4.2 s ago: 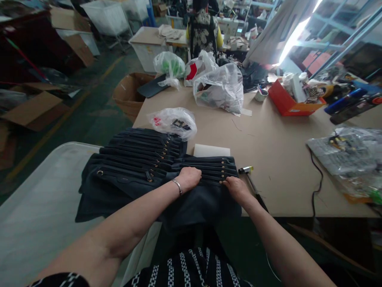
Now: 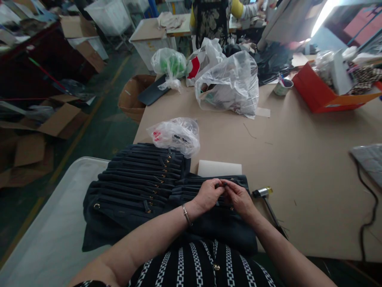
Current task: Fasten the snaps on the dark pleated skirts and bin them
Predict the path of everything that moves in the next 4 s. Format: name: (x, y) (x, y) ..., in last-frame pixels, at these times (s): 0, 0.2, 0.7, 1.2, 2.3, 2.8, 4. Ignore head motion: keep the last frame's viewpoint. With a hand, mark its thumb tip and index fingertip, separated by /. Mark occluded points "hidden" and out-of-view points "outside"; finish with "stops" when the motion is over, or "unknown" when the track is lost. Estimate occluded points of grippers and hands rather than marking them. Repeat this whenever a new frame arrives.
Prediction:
small dark pull tab: (221, 184) (228, 184) (228, 182) (231, 172) (230, 175) stops
left hand: (223, 188)/(223, 191) (227, 186)/(227, 189) (227, 184)/(226, 187) (230, 175)/(227, 175) (223, 176)/(223, 178) stops
right hand: (226, 186)/(221, 183) (226, 190)/(224, 191) (228, 184)/(227, 190) (235, 174)/(231, 172) (236, 178)/(232, 178) (233, 175)/(232, 177) (233, 179)/(231, 180)

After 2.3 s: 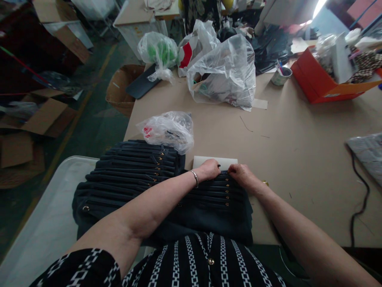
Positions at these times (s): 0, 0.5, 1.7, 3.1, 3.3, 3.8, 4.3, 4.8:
left hand: (219, 172)/(218, 174) (218, 172)/(218, 173) (219, 170)/(216, 172) (223, 173)/(220, 175) (223, 174)/(220, 175) (223, 174)/(219, 174) (225, 168)/(224, 169) (231, 168)/(229, 170)

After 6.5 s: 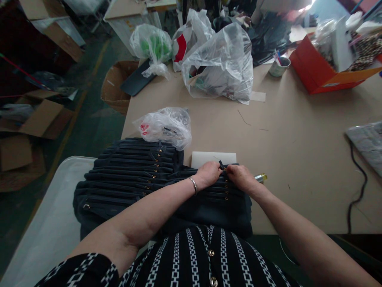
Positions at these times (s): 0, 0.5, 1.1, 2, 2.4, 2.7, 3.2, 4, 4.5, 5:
left hand: (221, 170)/(219, 173) (217, 171)/(221, 167) (230, 172)/(224, 178) (224, 172)/(222, 175) (224, 173)/(221, 175) (220, 173)/(217, 175) (223, 169)/(222, 176) (227, 181)/(225, 184) (223, 180)/(221, 184) (223, 180)/(221, 183)
right hand: (230, 173)/(227, 174) (216, 169)/(215, 167) (230, 176)/(229, 178) (230, 179)/(228, 180) (231, 180)/(228, 180) (231, 179)/(230, 179) (214, 190)/(212, 185) (229, 185)/(228, 184) (231, 185)/(229, 187) (232, 185)/(230, 187)

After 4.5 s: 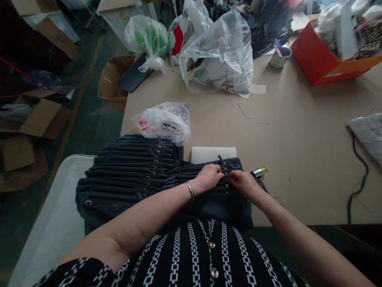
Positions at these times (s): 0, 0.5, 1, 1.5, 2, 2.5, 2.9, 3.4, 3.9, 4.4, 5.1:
left hand: (223, 174)/(221, 178) (223, 174)/(221, 177) (223, 175)/(221, 178) (221, 170)/(218, 174) (228, 167)/(224, 173) (231, 182)/(226, 186) (225, 182)/(222, 186) (225, 182)/(221, 185) (220, 181)/(217, 184) (219, 162)/(226, 177) (224, 168)/(224, 183)
right hand: (231, 179)/(229, 181) (232, 179)/(230, 182) (231, 178)/(230, 181) (229, 174)/(228, 176) (214, 184)/(212, 185) (233, 183)/(232, 183) (233, 186)/(229, 187) (231, 186)/(229, 187) (231, 185)/(231, 185) (214, 184)/(213, 181) (234, 179)/(231, 176)

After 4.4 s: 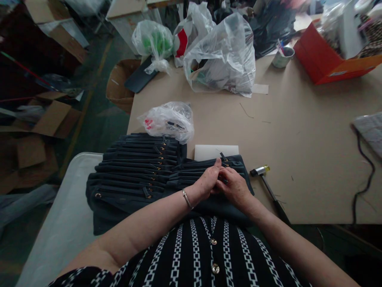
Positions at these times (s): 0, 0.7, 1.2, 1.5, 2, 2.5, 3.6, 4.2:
mallet with yellow tip and black handle: (269, 191) (269, 191) (269, 191) (269, 191) (269, 191) (269, 191) (269, 189) (245, 174)
left hand: (221, 158)/(228, 173) (227, 164)/(226, 179) (231, 189)/(227, 193) (226, 188)/(223, 192) (225, 187)/(222, 189) (195, 155)/(192, 160) (234, 185)/(227, 163) (224, 179)/(222, 164)
right hand: (216, 180)/(215, 176) (237, 174)/(233, 171) (234, 191)/(228, 181) (232, 191)/(231, 192) (234, 189)/(231, 190) (231, 191)/(234, 192) (277, 209)/(277, 200) (252, 192)/(250, 184)

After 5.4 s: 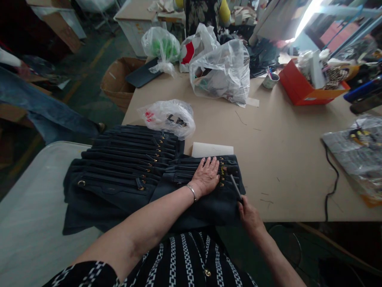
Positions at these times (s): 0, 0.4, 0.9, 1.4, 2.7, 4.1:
small stack of dark pleated fabric pieces: (201, 190) (201, 190) (201, 190) (201, 190) (159, 192) (148, 206)
large stack of dark pleated fabric pieces: (122, 169) (122, 169) (122, 169) (122, 169) (122, 169) (140, 178)
mallet with yellow tip and black handle: (236, 187) (236, 192) (239, 198) (250, 202) hidden hidden
right hand: (242, 202)/(240, 198) (243, 209)/(241, 207) (243, 217)/(242, 216) (254, 218)/(253, 216) (144, 221)/(145, 202) (128, 157)/(128, 158)

